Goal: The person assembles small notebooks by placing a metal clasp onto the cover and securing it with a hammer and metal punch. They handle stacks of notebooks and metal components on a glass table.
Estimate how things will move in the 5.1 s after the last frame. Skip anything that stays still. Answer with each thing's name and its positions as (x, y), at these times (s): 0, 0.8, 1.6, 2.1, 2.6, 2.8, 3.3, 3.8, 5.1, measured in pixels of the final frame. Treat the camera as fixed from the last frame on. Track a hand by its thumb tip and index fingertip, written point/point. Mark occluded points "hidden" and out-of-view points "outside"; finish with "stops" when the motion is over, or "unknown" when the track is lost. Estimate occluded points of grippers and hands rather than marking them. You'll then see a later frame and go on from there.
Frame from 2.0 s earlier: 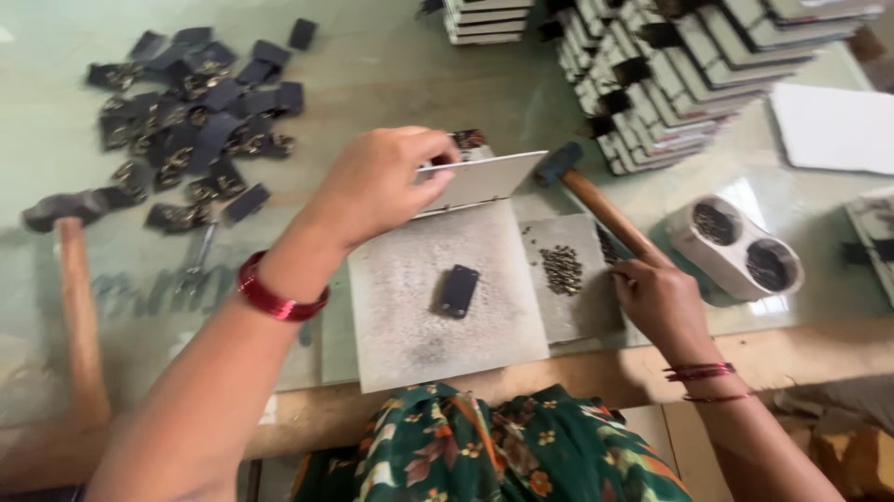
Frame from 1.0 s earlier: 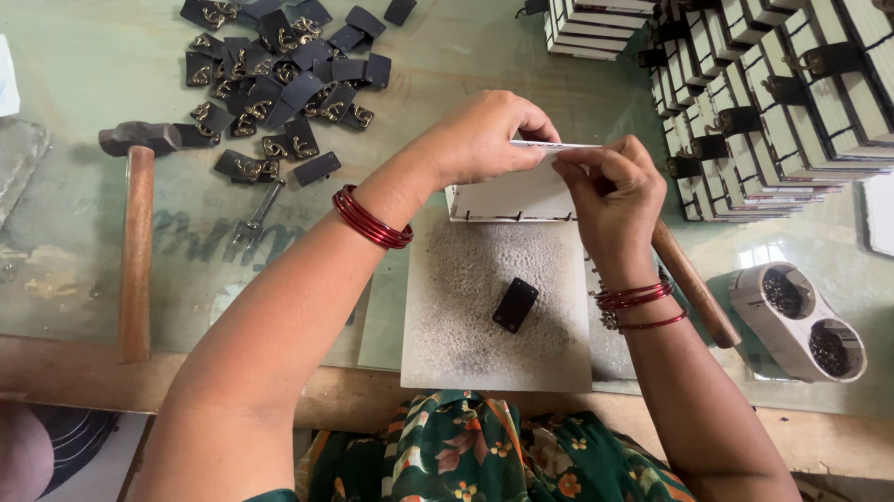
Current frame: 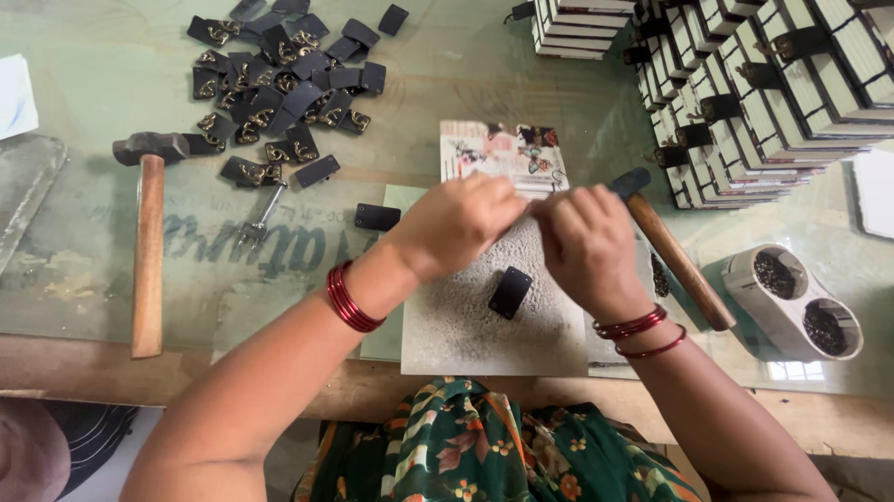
black leather clasp tab: (510, 291) (500, 301) (498, 266) stops
left hand: (509, 217)/(513, 209) (460, 275)/(476, 256) (460, 283)/(480, 242) (466, 293)/(485, 252) (472, 286)/(495, 246) (482, 289)/(498, 246) (466, 296)/(499, 259) (471, 301)/(496, 273) (467, 302)/(487, 269)
right hand: (541, 213)/(543, 212) (527, 301)/(497, 285) (522, 292)/(509, 270) (521, 304)/(508, 279) (582, 253)/(580, 246) (589, 252)/(591, 247) (596, 259)/(599, 254) (589, 255)/(592, 247) (491, 253)/(495, 244)

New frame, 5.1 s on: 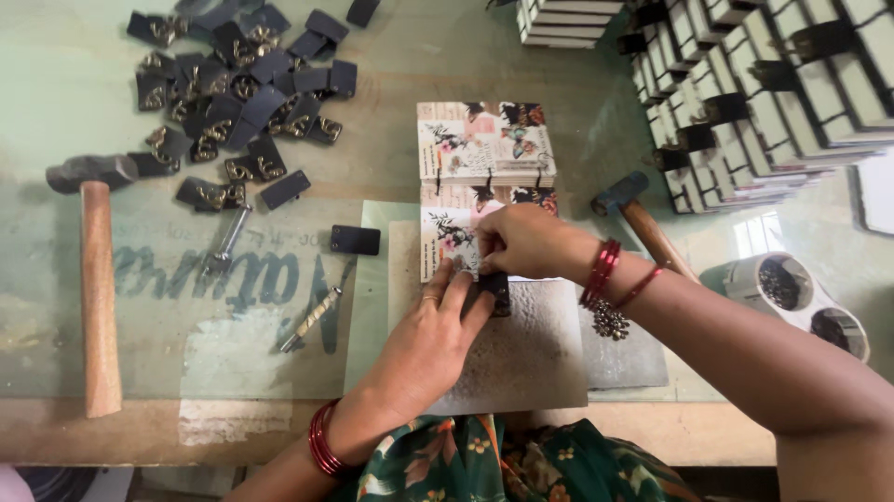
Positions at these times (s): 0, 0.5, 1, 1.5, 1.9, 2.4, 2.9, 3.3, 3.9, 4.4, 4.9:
floral butterfly notebook: (487, 188) (488, 190) (487, 184) (489, 185) (486, 185) (490, 189) (489, 180) (489, 173) stops
black leather clasp tab: (494, 293) (491, 285) (493, 283) (492, 287) (491, 285) (492, 279) (501, 249) (489, 261) stops
blue-headed hammer with wooden handle: (657, 241) (657, 241) (657, 241) (657, 241) (657, 241) (662, 248) (673, 275) (614, 301) (588, 296) (568, 299) (547, 302)
left hand: (462, 328)/(482, 291) (456, 322)/(498, 292) (460, 320)/(495, 290) (463, 325)/(498, 292) (459, 326)/(497, 293) (466, 314)/(493, 288) (456, 268)/(474, 241) (449, 267)/(464, 257) (456, 293)/(472, 257) (471, 317)/(479, 267) (472, 315)/(474, 273)
right hand: (486, 269)/(490, 259) (584, 265)/(583, 254) (530, 270)/(524, 261) (508, 267)/(503, 258) (501, 263)/(517, 242) (677, 281)/(683, 242) (651, 290)/(640, 277) (609, 325)/(617, 279) (583, 327)/(583, 266) (571, 332)/(572, 266) (552, 325)/(541, 261)

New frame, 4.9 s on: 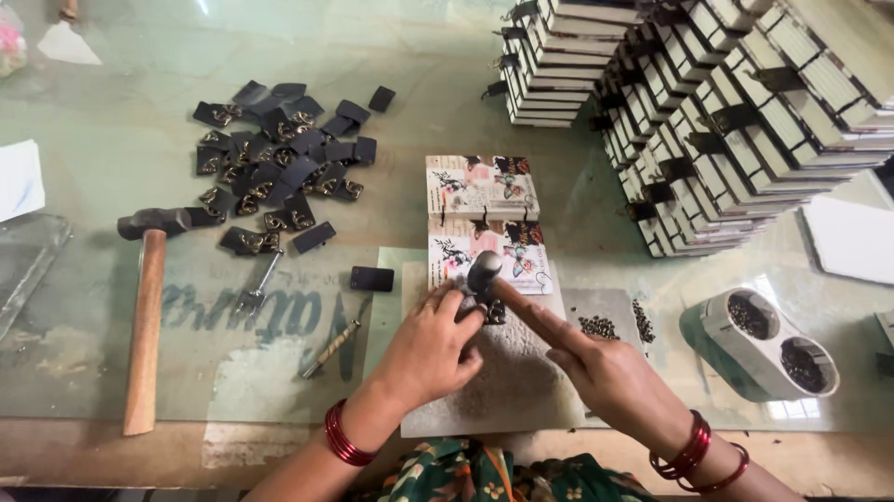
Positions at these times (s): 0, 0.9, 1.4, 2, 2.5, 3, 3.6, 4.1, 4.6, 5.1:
floral butterfly notebook: (486, 223) (487, 225) (485, 234) (482, 229) (485, 227) (484, 225) (483, 225) (503, 234) (478, 321) (472, 335)
black leather clasp tab: (492, 307) (490, 304) (488, 317) (483, 311) (481, 304) (484, 301) (488, 302) (517, 286) (479, 382) (477, 400)
blue-headed hammer with wooden handle: (538, 321) (668, 287) hidden hidden (670, 293) stops
left hand: (475, 351)/(476, 313) (492, 338)/(474, 286) (488, 352)/(473, 294) (484, 345)/(471, 291) (476, 338)/(470, 286) (484, 334)/(473, 288) (478, 333)/(474, 298) (480, 239)/(468, 207) (455, 298)/(447, 271) (507, 474)/(450, 351)
right hand: (548, 357)/(535, 299) (670, 297)/(664, 269) (516, 154)/(492, 140) (565, 211)/(562, 211) (563, 231)/(559, 231) (651, 318)/(646, 310) (516, 237)/(523, 240) (570, 197)/(575, 184) (537, 340)/(537, 298) (482, 428)/(502, 346)

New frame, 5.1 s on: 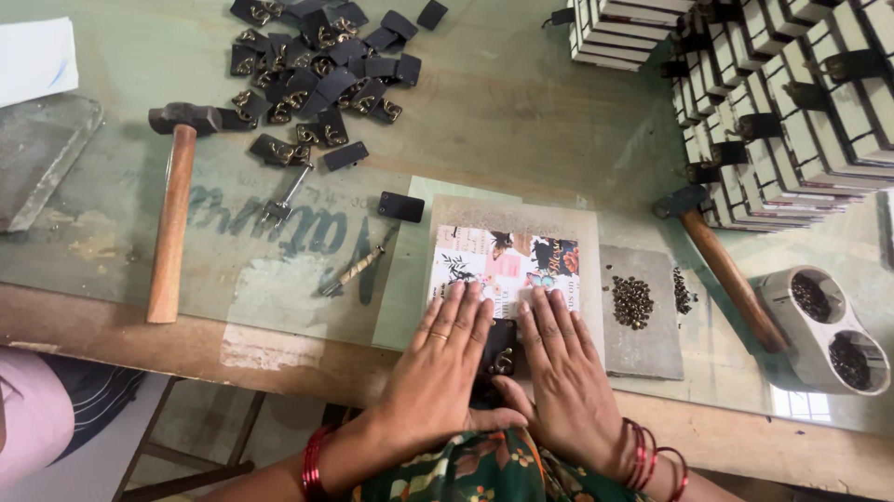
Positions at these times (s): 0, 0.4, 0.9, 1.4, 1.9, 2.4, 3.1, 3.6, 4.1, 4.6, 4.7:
floral butterfly notebook: (504, 282) (505, 281) (503, 282) (509, 297) (538, 124) (545, 123) outside hidden hidden hidden hidden
black leather clasp tab: (500, 347) (502, 345) (493, 338) (481, 334) (463, 116) (544, 91) hidden hidden hidden hidden hidden
black leather clasp tab: (401, 206) (401, 206) (401, 206) (401, 206) (401, 206) (401, 206) (401, 211) (402, 213) (369, 224) (361, 226) (361, 226)
left hand: (521, 423)/(479, 295) (527, 420)/(475, 298) (481, 360)/(471, 302) (463, 286)/(467, 283) (506, 145)/(496, 128) (550, 122)/(563, 78) (450, 191)/(468, 162) (396, 229)/(402, 201) (356, 231)/(373, 207) (462, 384)/(441, 286) (463, 377)/(442, 282)
right hand: (501, 375)/(534, 298) (495, 366)/(528, 298) (550, 258)/(559, 226) (535, 278)/(534, 261) (636, 180)/(632, 144) (625, 150)/(649, 107) outside outside (688, 262)/(695, 241) (599, 397)/(607, 372) (593, 387)/(600, 364)

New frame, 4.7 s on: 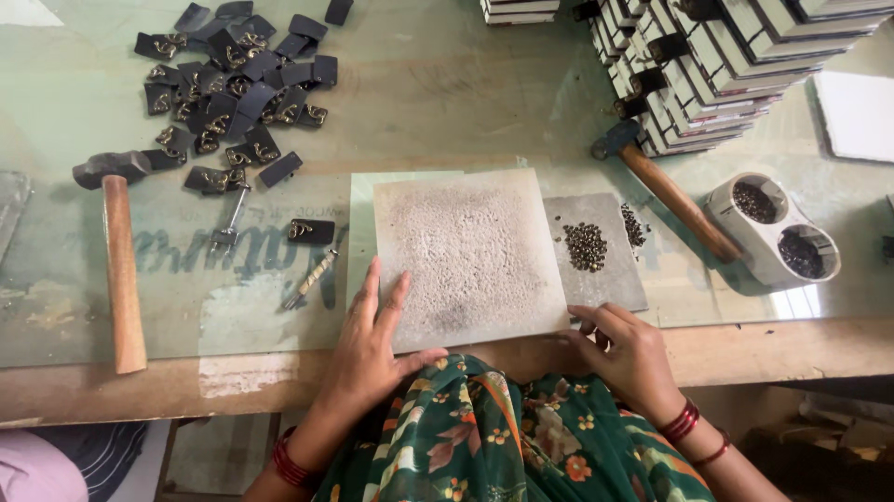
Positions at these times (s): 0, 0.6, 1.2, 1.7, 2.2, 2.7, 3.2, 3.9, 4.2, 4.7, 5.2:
white square pitted board: (468, 258) (384, 276) (298, 258) (452, 231) (464, 231) (470, 233) (470, 234) (472, 225) stops
left hand: (445, 354)/(403, 269) (295, 327)/(287, 291) (205, 342)/(195, 307) (379, 276)/(374, 241) (398, 285)/(383, 250) (436, 343)/(377, 260) (455, 349)/(416, 280) (424, 331)/(420, 286) (428, 343)/(416, 293) (325, 295)/(311, 273) (250, 219)/(234, 208)
right hand: (572, 335)/(575, 311) (524, 346)/(509, 316) (474, 317)/(484, 259) (588, 370)/(573, 342) (589, 375)/(569, 339) (605, 368)/(585, 336) (592, 358)/(590, 344) (582, 341)/(595, 340) (595, 352)/(601, 343) (618, 336)/(631, 338) (607, 344)/(615, 341)

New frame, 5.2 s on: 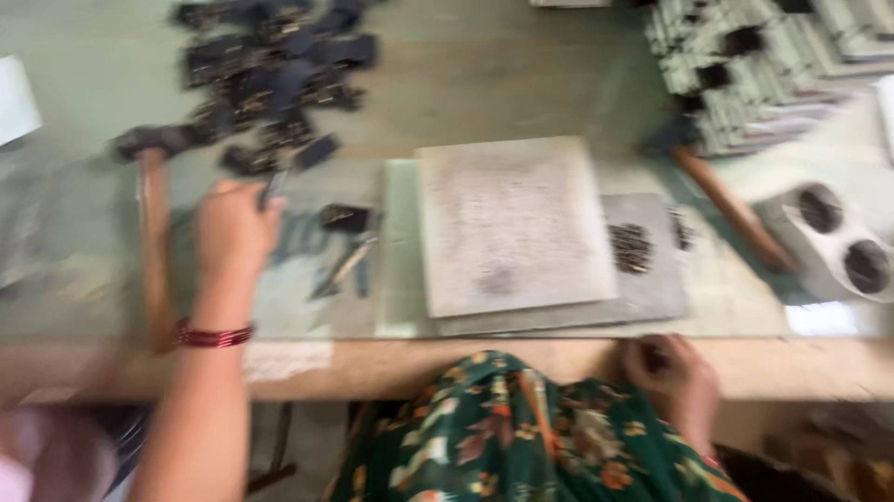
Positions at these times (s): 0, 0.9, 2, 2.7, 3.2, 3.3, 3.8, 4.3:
steel pronged punch: (271, 192) (437, 256) (485, 294) (492, 295) (485, 282) (478, 277) (496, 196) (526, 197)
left hand: (277, 200)/(262, 188) (409, 236)/(429, 241) (454, 274)/(470, 286) (469, 280)/(479, 292) (477, 269)/(480, 282) (467, 259)/(473, 266) (443, 254)/(414, 235) (235, 241)/(227, 239)
right hand: (632, 348)/(641, 346) (668, 383)/(643, 365) (549, 356)/(545, 364) (549, 359)/(528, 328) (555, 320)/(531, 302) (544, 319)/(535, 291) (489, 231)/(482, 213) (518, 216)/(515, 205)

